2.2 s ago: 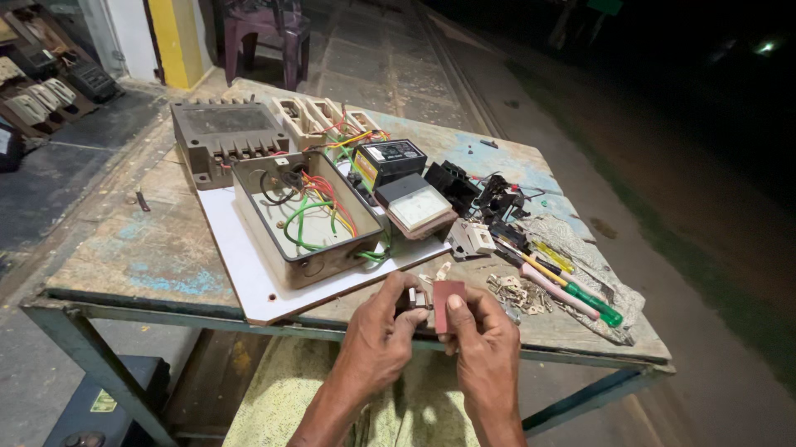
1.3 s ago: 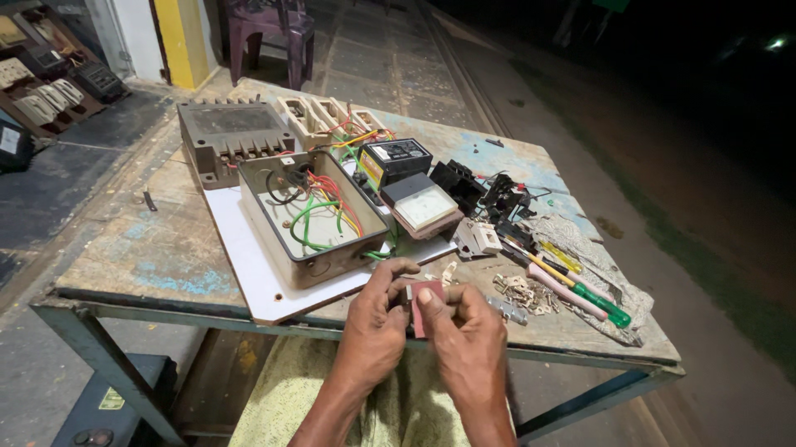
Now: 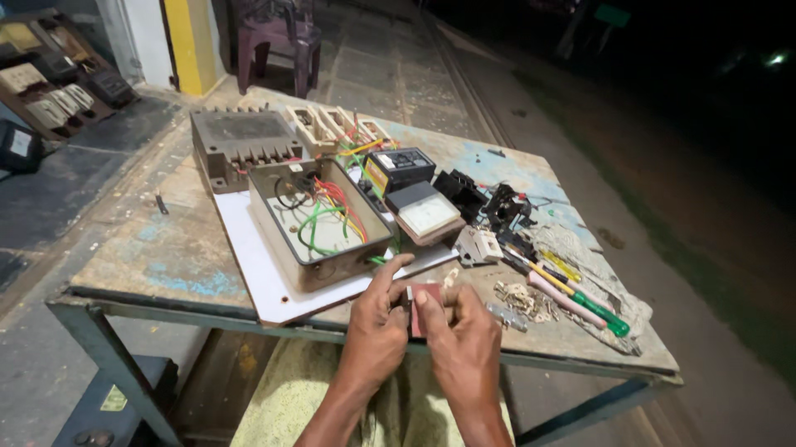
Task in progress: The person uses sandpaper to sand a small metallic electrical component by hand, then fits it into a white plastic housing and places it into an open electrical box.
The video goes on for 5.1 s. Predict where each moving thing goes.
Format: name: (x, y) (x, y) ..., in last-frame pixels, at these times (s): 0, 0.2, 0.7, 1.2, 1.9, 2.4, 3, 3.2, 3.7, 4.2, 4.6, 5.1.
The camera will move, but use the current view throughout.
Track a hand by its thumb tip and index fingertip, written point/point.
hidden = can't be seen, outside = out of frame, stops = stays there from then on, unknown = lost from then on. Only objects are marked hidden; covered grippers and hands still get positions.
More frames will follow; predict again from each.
reddish sandpaper piece: (424, 304) (423, 286) (420, 287) (422, 286) (419, 300) (417, 285) (432, 288) (414, 286) stops
right hand: (422, 291)/(429, 303) (420, 279)/(429, 288) (419, 280)/(429, 293) (419, 277)/(432, 290) (416, 289)/(424, 299) (414, 275)/(420, 288) (433, 280)/(435, 292) (414, 276)/(422, 291) (412, 279)/(424, 292) (414, 274)/(421, 288) (417, 276)/(421, 287) (417, 278)/(426, 293)

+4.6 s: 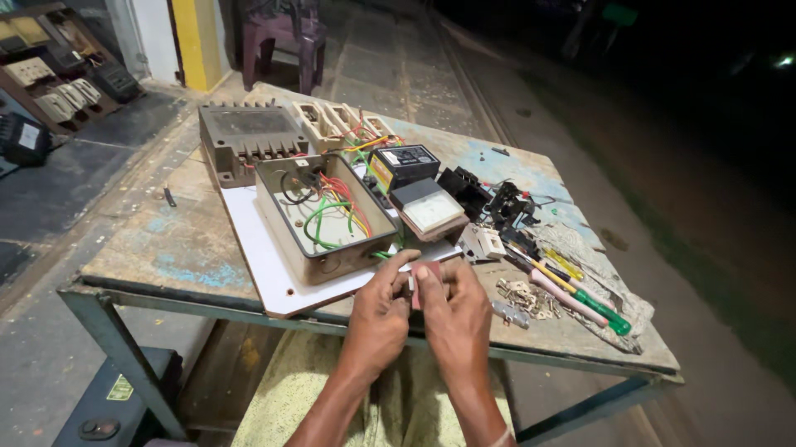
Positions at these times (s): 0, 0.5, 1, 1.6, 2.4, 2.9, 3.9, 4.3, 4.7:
right hand: (424, 269)/(427, 281) (423, 271)/(433, 287) (420, 271)/(428, 285) (422, 262)/(430, 277) (420, 273)/(430, 287) (422, 271)/(432, 283) (432, 277)/(435, 288) (428, 271)/(439, 287) (430, 280)/(441, 295)

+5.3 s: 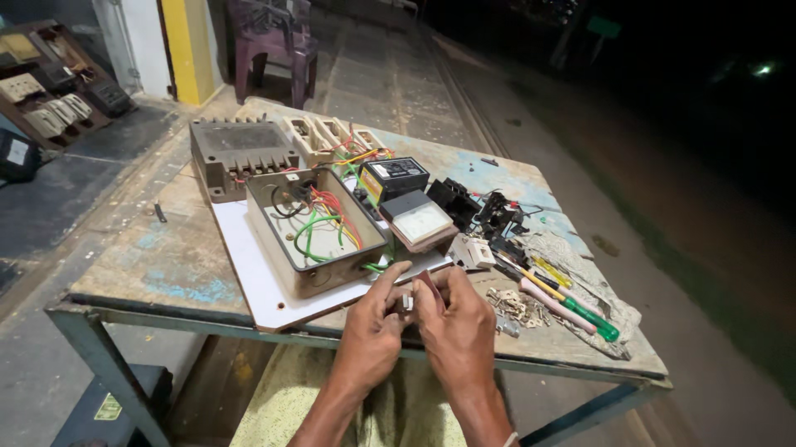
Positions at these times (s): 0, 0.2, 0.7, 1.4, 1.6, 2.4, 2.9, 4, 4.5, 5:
reddish sandpaper piece: (428, 287) (428, 303) (426, 287) (432, 305) (432, 306) (435, 292) (434, 304) (440, 295) stops
left hand: (400, 317)/(410, 263) (396, 316)/(408, 263) (402, 320)/(410, 269) (405, 320)/(411, 263) (404, 321)/(412, 265) (403, 324)/(418, 269) (397, 322)/(414, 268) (401, 321)/(415, 273) (410, 315)/(418, 294) (400, 302)/(409, 293)
right hand: (417, 282)/(427, 287) (420, 298)/(434, 307) (418, 282)/(429, 290) (432, 299)/(431, 304) (423, 298)/(431, 309) (427, 285)/(438, 295) (429, 298)/(437, 307) (438, 287)/(439, 296) (450, 294)/(441, 296) (445, 296)/(436, 302)

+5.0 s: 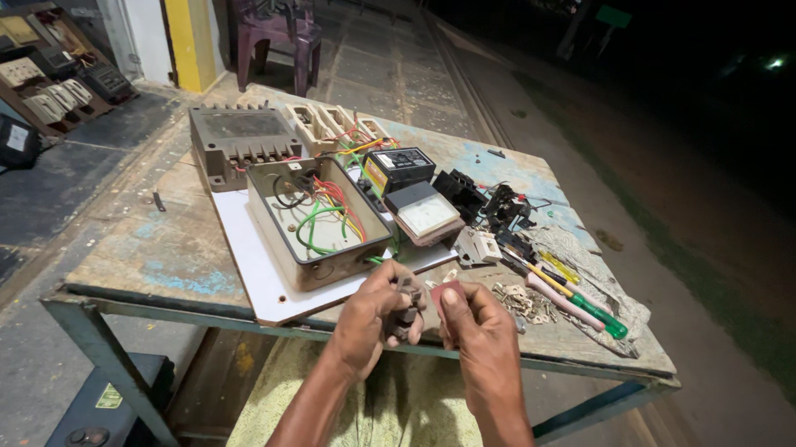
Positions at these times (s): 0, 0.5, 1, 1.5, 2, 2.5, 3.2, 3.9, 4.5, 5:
small metal electrical component: (408, 302) (413, 313) (418, 315) (425, 313) (422, 311) (424, 310) (426, 309) (419, 309) (423, 313) (426, 312)
left hand: (402, 298)/(411, 289) (413, 294)/(430, 291) (420, 286)/(422, 305) (425, 282)/(425, 307) (424, 280)/(427, 302) (425, 281)/(423, 307) (424, 280)/(423, 304) (418, 281)/(419, 301) (419, 279)/(424, 304) (424, 284)/(420, 308)
right hand: (449, 293)/(440, 299) (443, 289)/(442, 289) (433, 290)/(438, 286) (440, 295)/(446, 292) (433, 282)/(443, 284) (438, 292)/(448, 294) (439, 291)/(448, 298) (437, 292)/(447, 303) (435, 290)/(449, 303) (432, 285)/(445, 288)

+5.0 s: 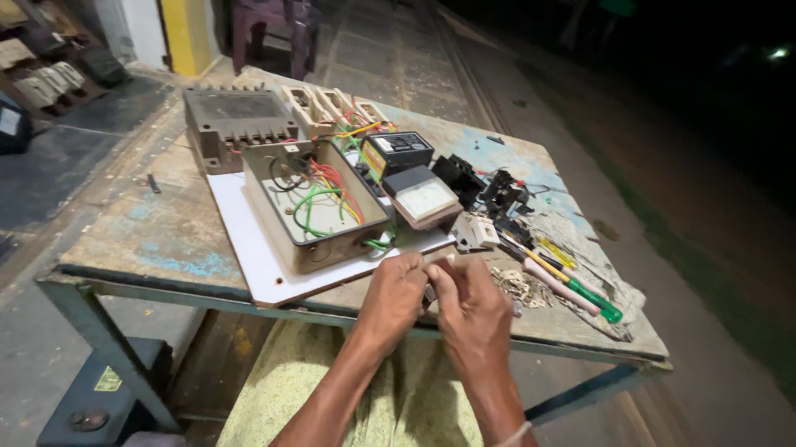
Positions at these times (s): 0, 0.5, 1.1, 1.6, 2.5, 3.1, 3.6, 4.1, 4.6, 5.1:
reddish sandpaper piece: (443, 271) (441, 271) (446, 279) (439, 280) (439, 279) (436, 277) (443, 290) (441, 282) (440, 273) (455, 282)
right hand: (435, 268)/(447, 271) (433, 271)/(443, 277) (449, 284)/(451, 272) (444, 290)/(447, 280) (442, 289)/(441, 275) (438, 286)/(439, 272) (444, 302)/(444, 283) (441, 285)/(444, 273) (433, 274)/(444, 272) (450, 281)/(453, 286)

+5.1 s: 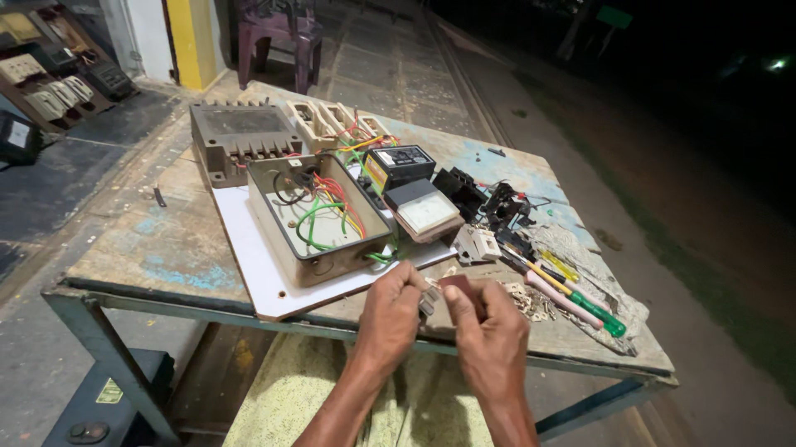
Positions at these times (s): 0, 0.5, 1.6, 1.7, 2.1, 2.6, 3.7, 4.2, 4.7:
reddish sandpaper piece: (455, 291) (439, 293) (434, 278) (439, 288) (441, 293) (442, 275) (442, 284) (439, 280) (439, 296)
small metal electrical component: (428, 302) (419, 310) (425, 307) (424, 310) (423, 308) (423, 302) (427, 313) (429, 310) (422, 317)
right hand: (451, 290)/(453, 295) (438, 289)/(438, 308) (433, 280)/(440, 293) (434, 288)/(439, 301) (438, 291)/(444, 307) (439, 272)/(445, 292) (436, 280)/(438, 292) (432, 275)/(440, 289) (437, 292)/(439, 296)

